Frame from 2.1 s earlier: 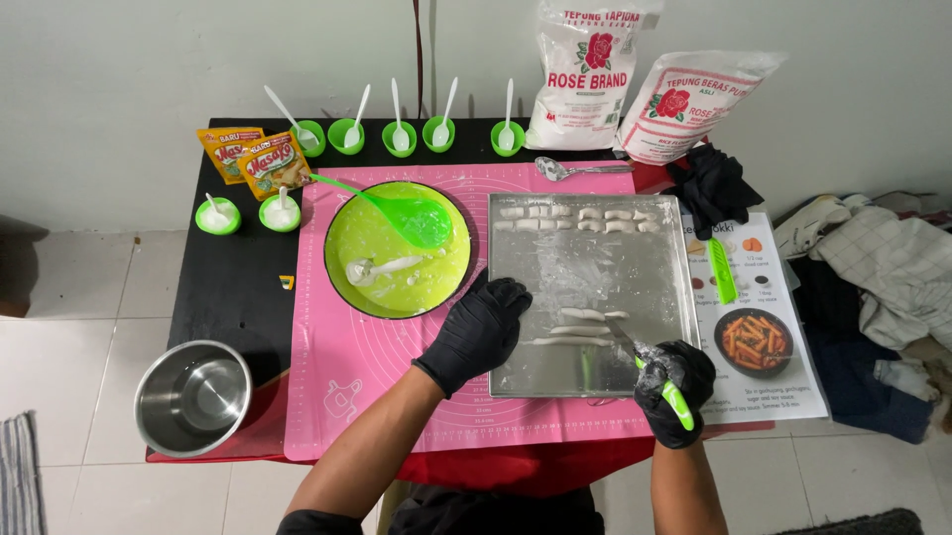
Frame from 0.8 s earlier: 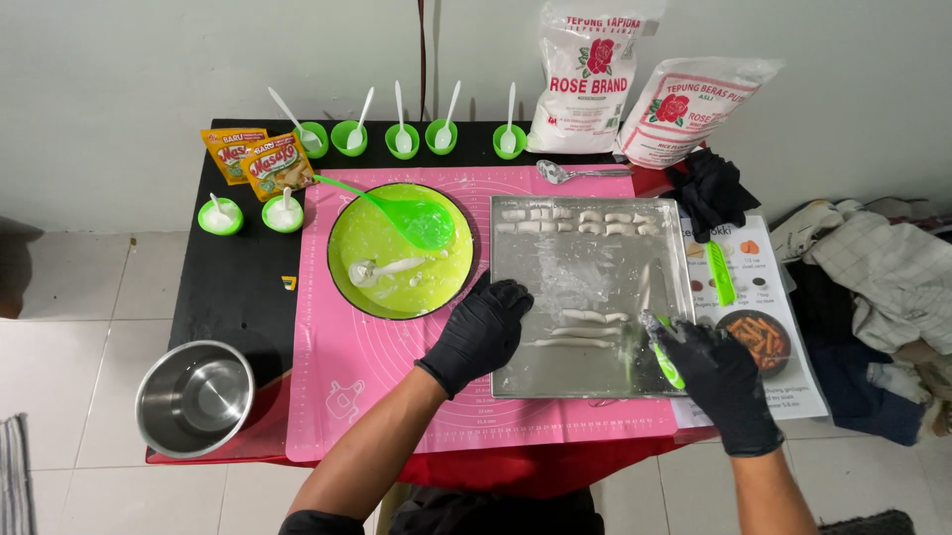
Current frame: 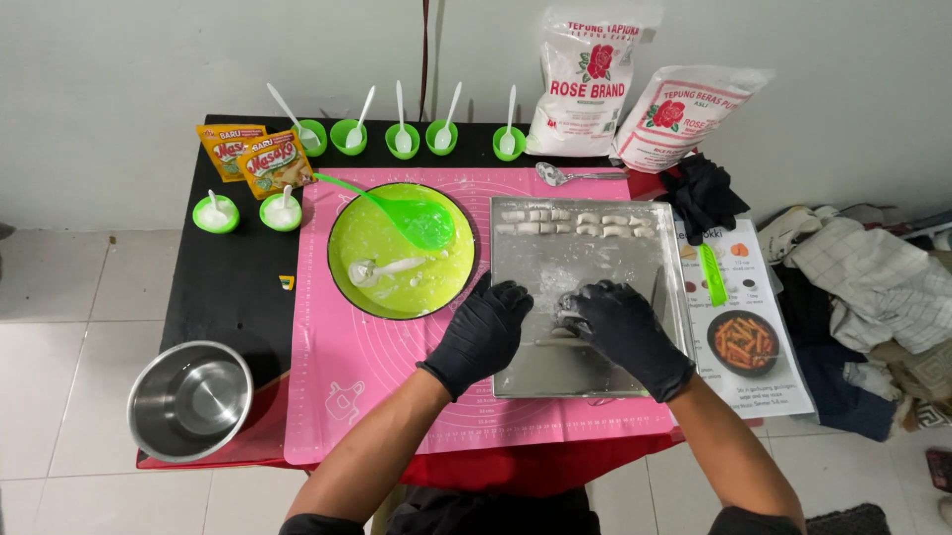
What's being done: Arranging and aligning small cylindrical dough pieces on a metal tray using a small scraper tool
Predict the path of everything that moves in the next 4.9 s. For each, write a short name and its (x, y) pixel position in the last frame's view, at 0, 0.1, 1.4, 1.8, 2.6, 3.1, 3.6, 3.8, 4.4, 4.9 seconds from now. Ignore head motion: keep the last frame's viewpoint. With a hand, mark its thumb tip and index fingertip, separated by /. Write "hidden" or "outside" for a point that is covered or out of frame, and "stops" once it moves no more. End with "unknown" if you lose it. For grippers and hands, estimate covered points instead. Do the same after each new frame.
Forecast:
small white dough piece: (568, 312) (566, 310) (502, 235) stops
small white dough piece: (591, 316) (591, 316) (591, 316) (591, 316) (590, 313) (589, 306) (559, 254) (530, 240) stops
right hand: (566, 323)/(571, 302) (566, 319)/(574, 306) (500, 243)/(513, 242) (534, 239)/(532, 211) (594, 328)/(587, 297) (591, 317)/(592, 294) (566, 266)/(570, 245) (541, 251)/(546, 239) (531, 248)/(536, 243) (615, 315)/(613, 289)

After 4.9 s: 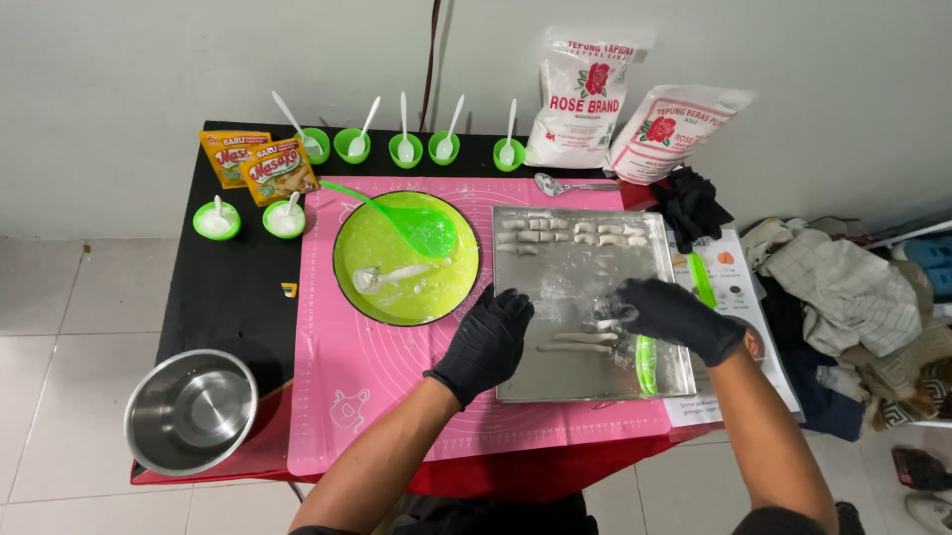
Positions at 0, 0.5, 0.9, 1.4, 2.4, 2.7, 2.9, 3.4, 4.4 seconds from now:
small white dough piece: (608, 324) (608, 322) (607, 305) (550, 252) stops
right hand: (613, 322)/(610, 296) (614, 333)/(606, 307) (610, 319)/(610, 301) (559, 264)/(564, 250) (560, 297)/(562, 274) (615, 344)/(613, 316) (618, 352)/(615, 330) (607, 348)/(605, 325) (608, 345)/(606, 322)

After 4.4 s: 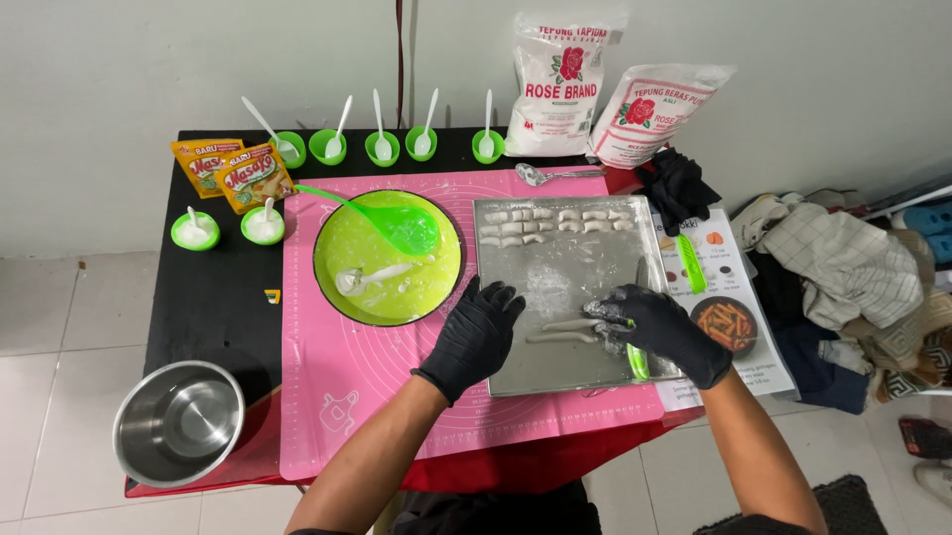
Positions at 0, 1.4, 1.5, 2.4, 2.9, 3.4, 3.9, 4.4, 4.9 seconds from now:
green-handled knife: (635, 322) (643, 298) (647, 284) (603, 350) (598, 352) (600, 355) (600, 355) (601, 349) (601, 346)
right hand: (596, 334)/(593, 311) (636, 322)/(634, 301) (632, 327)/(648, 300) (613, 370)/(621, 353) (608, 377)/(616, 358) (606, 379)/(615, 361) (603, 368)/(612, 354) (618, 354)/(609, 341) (615, 346)/(609, 333)

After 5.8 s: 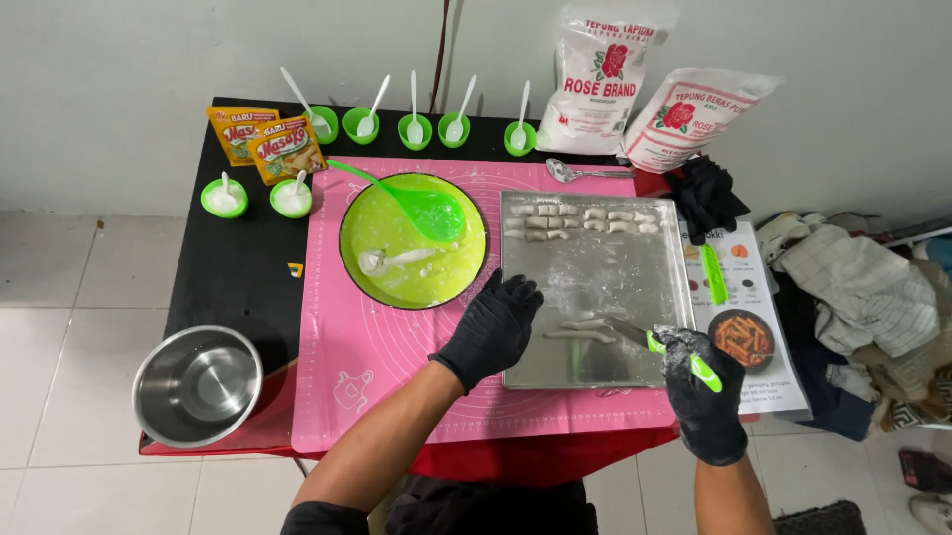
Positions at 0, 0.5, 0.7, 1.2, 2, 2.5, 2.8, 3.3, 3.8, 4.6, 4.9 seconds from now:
green-handled knife: (654, 342) (647, 337) (650, 342) (643, 349) (644, 355) (644, 356) (644, 359) (654, 356) (659, 318) stops
right hand: (671, 345)/(668, 337) (656, 342)/(655, 338) (656, 345)/(655, 341) (656, 358)/(654, 341) (654, 369)/(655, 350) (655, 366)/(652, 351) (656, 368)/(654, 355) (666, 362)/(656, 352) (661, 337)/(662, 323) (619, 340)/(614, 314) (616, 339)/(615, 312)

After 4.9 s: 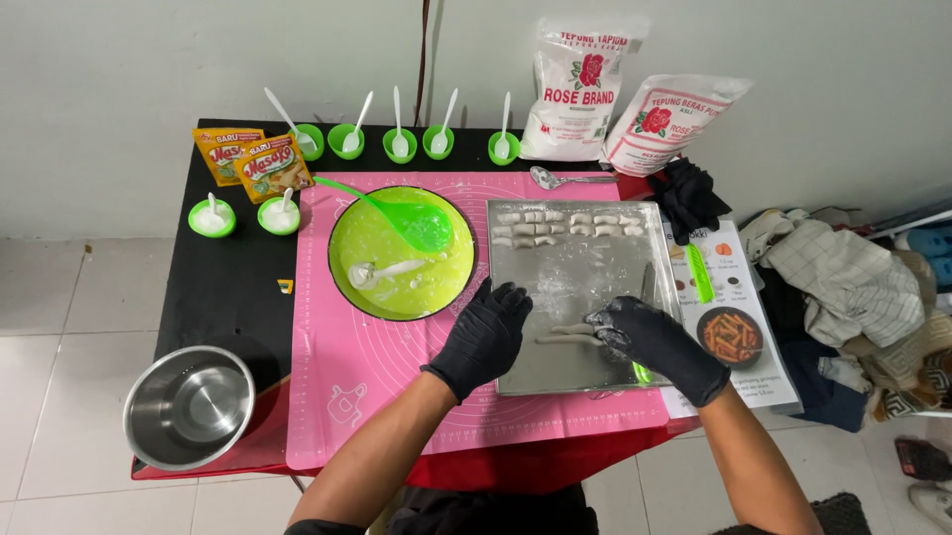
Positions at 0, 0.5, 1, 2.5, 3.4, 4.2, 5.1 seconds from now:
small white dough piece: (599, 324) (600, 325) (608, 267) (581, 242) stops
small white dough piece: (582, 328) (582, 328) hidden (582, 330) (582, 331) (601, 272) (605, 247)
right hand: (605, 342)/(603, 315) (607, 348)/(603, 315) (603, 284)/(606, 258) (591, 343)/(582, 317) (579, 341)/(574, 318) (612, 291)/(613, 269) (615, 258)/(620, 237)

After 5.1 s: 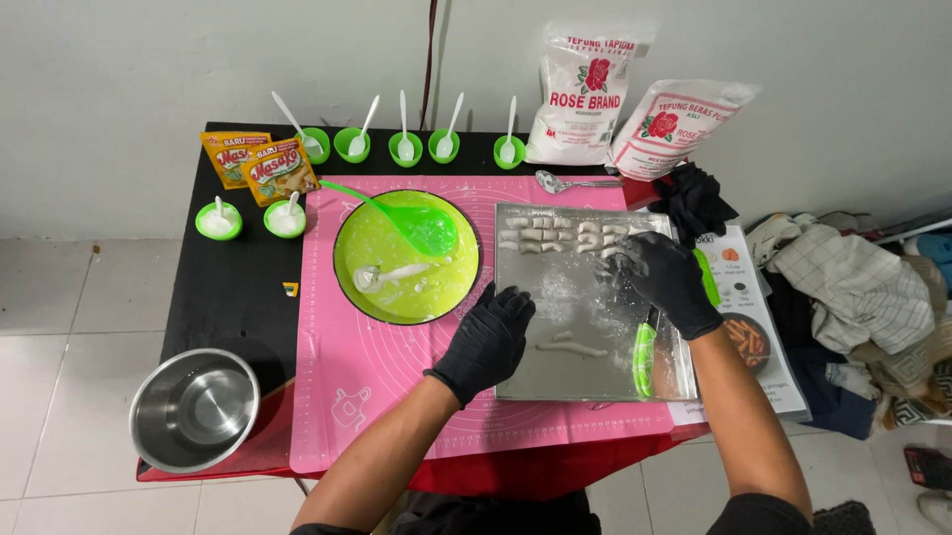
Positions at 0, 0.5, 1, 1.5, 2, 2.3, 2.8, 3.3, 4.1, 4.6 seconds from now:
small white dough piece: (562, 336) (562, 336) (562, 336) (562, 334) (572, 313) (644, 253) stops
right hand: (621, 263)/(626, 242) (619, 255)/(619, 248) (605, 294)/(607, 283) (568, 339)/(567, 327) (578, 318)/(584, 307) (645, 260)/(650, 239) (639, 266)/(644, 249) (627, 304)/(634, 278) (645, 357)/(641, 329) (653, 366)/(663, 336)

